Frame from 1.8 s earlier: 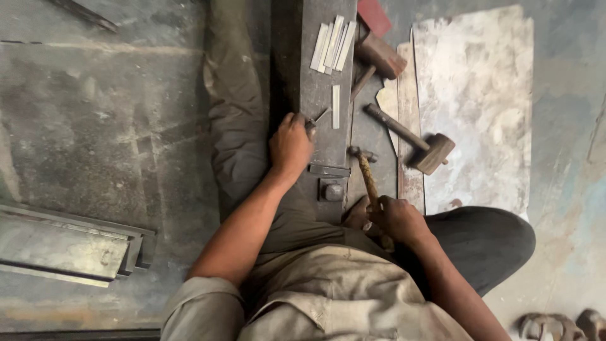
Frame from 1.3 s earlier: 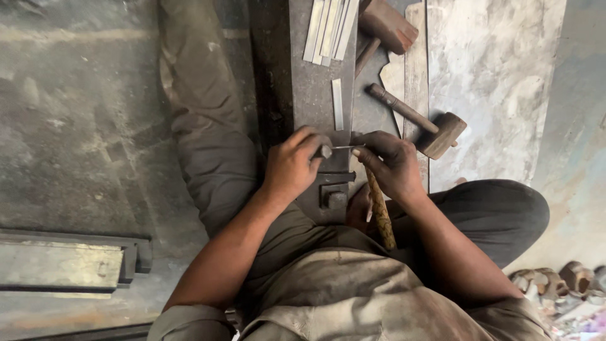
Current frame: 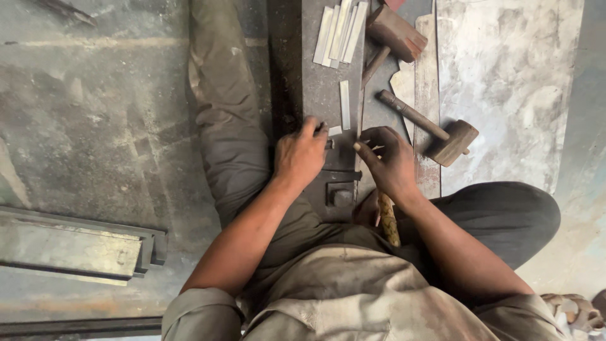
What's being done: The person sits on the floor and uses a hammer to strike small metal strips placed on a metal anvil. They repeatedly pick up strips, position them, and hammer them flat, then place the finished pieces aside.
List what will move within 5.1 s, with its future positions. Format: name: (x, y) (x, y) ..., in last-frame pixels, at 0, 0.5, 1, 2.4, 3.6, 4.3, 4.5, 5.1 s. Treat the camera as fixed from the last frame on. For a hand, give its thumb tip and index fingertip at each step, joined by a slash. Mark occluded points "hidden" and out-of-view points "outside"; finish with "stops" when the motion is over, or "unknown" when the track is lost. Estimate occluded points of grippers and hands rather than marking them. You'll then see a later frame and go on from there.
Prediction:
ball-peen hammer with yellowish handle: (384, 204) (384, 204) (384, 204) (382, 187) (463, 189) (583, 325) (561, 279) (410, 167)
dark steel punch: (329, 144) (320, 138) (320, 132) (293, 126) (320, 115) (322, 113) (327, 116) (327, 112)
small flat metal strip: (332, 132) (338, 142) (341, 144) (330, 164) stops
left hand: (324, 140)/(327, 127) (318, 143)/(321, 128) (314, 131)/(319, 123) (286, 116)/(296, 113) (329, 123)/(325, 114) (331, 123)/(326, 112) (337, 124)/(330, 108) (334, 120)/(332, 110)
right hand: (356, 146)/(364, 139) (362, 152)/(371, 144) (367, 156)/(376, 149) (364, 183)/(382, 163) (435, 208)/(428, 193) outside outside (420, 196)/(414, 168)

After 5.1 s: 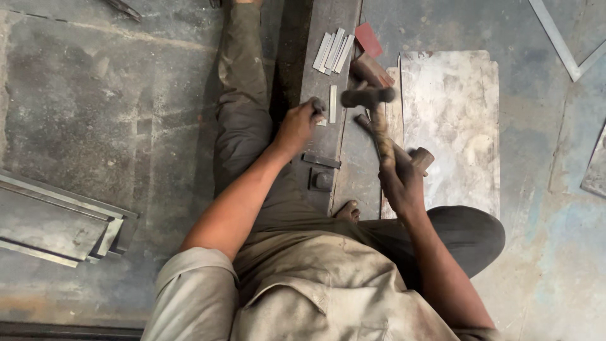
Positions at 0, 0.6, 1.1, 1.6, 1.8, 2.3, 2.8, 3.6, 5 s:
ball-peen hammer with yellowish handle: (381, 131) (566, 215) (369, 144) (547, 216) (382, 142) (399, 155) (375, 137) (347, 195) (347, 195)
dark steel punch: (317, 106) (322, 108) (327, 117) (331, 118) (332, 119) (310, 109) (307, 104) (314, 97) (314, 103)
small flat metal strip: (321, 122) (321, 122) (321, 122) (321, 122) (321, 122) (321, 122) (321, 122) (325, 87) (322, 94)
small flat metal strip: (332, 104) (332, 104) (332, 104) (332, 104) (332, 104) (332, 104) (332, 104) (337, 100) (327, 119)
left hand: (322, 113)/(321, 105) (326, 117)/(324, 103) (326, 126)/(329, 110) (325, 127)/(330, 111) (324, 127)/(332, 114) (312, 117)/(310, 101) (313, 115)/(305, 101) (309, 100)/(311, 94) (323, 111)/(317, 106)
right hand: (388, 158)/(383, 145) outside (394, 168)/(405, 164) outside/(595, 253) (399, 178)/(410, 180) (395, 172)/(391, 176) (374, 167)/(380, 179) (336, 123)/(352, 115) (348, 189)/(351, 177)

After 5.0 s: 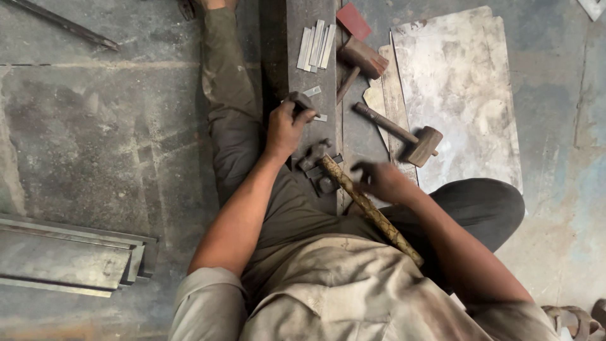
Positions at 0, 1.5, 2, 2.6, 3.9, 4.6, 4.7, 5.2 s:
dark steel punch: (303, 103) (306, 127) (309, 131) (304, 120) (299, 99) (306, 106) (307, 121) (306, 127)
left hand: (314, 109)/(307, 106) (306, 131)/(307, 118) (305, 123)/(309, 119) (301, 116)/(302, 108) (292, 97)/(297, 90) (305, 112)/(308, 97) (308, 124)/(309, 109) (305, 133)/(308, 115)
right hand: (353, 185)/(354, 171) (339, 196)/(346, 186) (338, 196)/(347, 187) (338, 197)/(346, 188) (338, 201)/(347, 192) (347, 204)/(350, 197) (348, 205)/(350, 198) (335, 190)/(342, 185)

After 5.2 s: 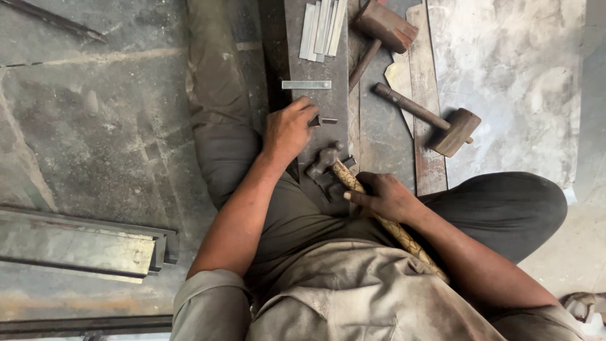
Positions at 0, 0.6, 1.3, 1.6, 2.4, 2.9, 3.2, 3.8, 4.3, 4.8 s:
dark steel punch: (315, 121) (306, 92) (311, 104) (317, 122) (316, 123) (281, 108) (278, 109) (281, 116) (287, 118) (280, 105)
small flat metal strip: (307, 85) (315, 85) (319, 95) (309, 95) stops
small flat metal strip: (327, 120) (322, 118) (322, 118) (327, 119) (326, 121) (303, 107) (306, 113) (314, 122) (313, 118) (314, 114)
left hand: (314, 128)/(316, 108) (308, 104)/(311, 83) (308, 111)/(311, 94) (313, 130)/(317, 113) (313, 131)/(313, 112) (300, 105)/(298, 112) (298, 108)/(294, 110) (304, 116)/(298, 113) (305, 119)/(292, 109) (292, 100)/(285, 93)
right hand: (347, 196)/(356, 187) (343, 194)/(354, 182) (341, 193)/(349, 176) (342, 194)/(349, 180) (341, 192)/(350, 184) (340, 191)/(351, 178) (342, 173)/(351, 164) (337, 133)/(338, 125) (335, 126)/(337, 116) (335, 121)/(338, 110)

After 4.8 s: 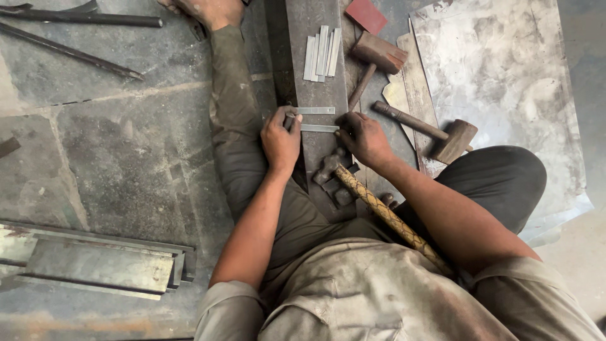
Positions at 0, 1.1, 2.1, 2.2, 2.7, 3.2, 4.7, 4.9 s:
ball-peen hammer with yellowish handle: (369, 199) (369, 199) (369, 199) (369, 199) (376, 202) (369, 203) (404, 163) (498, 163)
dark steel punch: (289, 121) (290, 117) (286, 117) (277, 115) (286, 124) (326, 121) (324, 113) (324, 112)
small flat metal strip: (319, 128) (319, 127) (320, 134) (320, 134) (331, 140) stops
left hand: (299, 117)/(293, 111) (302, 114)/(296, 109) (297, 113)/(289, 109) (285, 109)/(283, 113) (298, 123)/(293, 117) (335, 129)/(330, 118) (334, 120)/(327, 110) (334, 121)/(328, 109)
right hand: (338, 133)/(341, 124) (340, 136)/(342, 127) (341, 141)/(343, 129) (340, 139)/(343, 129) (362, 188)/(366, 171) (374, 230)/(374, 197) (403, 217)/(417, 176) (442, 222)/(483, 196)

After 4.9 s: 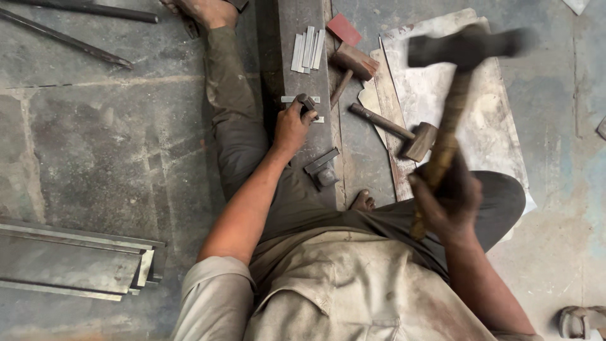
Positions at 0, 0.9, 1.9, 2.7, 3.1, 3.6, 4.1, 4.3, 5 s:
ball-peen hammer with yellowish handle: (454, 112) (530, 193) (533, 164) (375, 124) (365, 133) (354, 131) (363, 147) (358, 159) (358, 159)
dark steel punch: (307, 102) (316, 108) (310, 104) (320, 111) (299, 107) (301, 106) (301, 111) (300, 108) (302, 106)
small flat metal strip: (299, 99) (299, 99) (299, 99) (299, 99) (299, 99) (299, 99) (309, 99) (309, 100) (310, 89)
small flat metal strip: (317, 119) (317, 119) (317, 119) (317, 119) (317, 119) (317, 119) (311, 114) (311, 105) (311, 96)
left hand: (315, 110)/(310, 100) (319, 116)/(314, 98) (315, 115)/(311, 101) (320, 118)/(320, 102) (303, 115)/(297, 98) (304, 116)/(297, 99) (305, 120)/(299, 102) (298, 112)/(299, 98) (295, 106)/(299, 90)
right hand: (412, 177)/(444, 146) (589, 215)/(576, 215) (494, 177)/(511, 171) (390, 160)/(398, 140) (381, 151)/(382, 140) (376, 155)/(379, 147) (355, 163)/(365, 160) (343, 132)/(351, 118) (323, 68)/(332, 64)

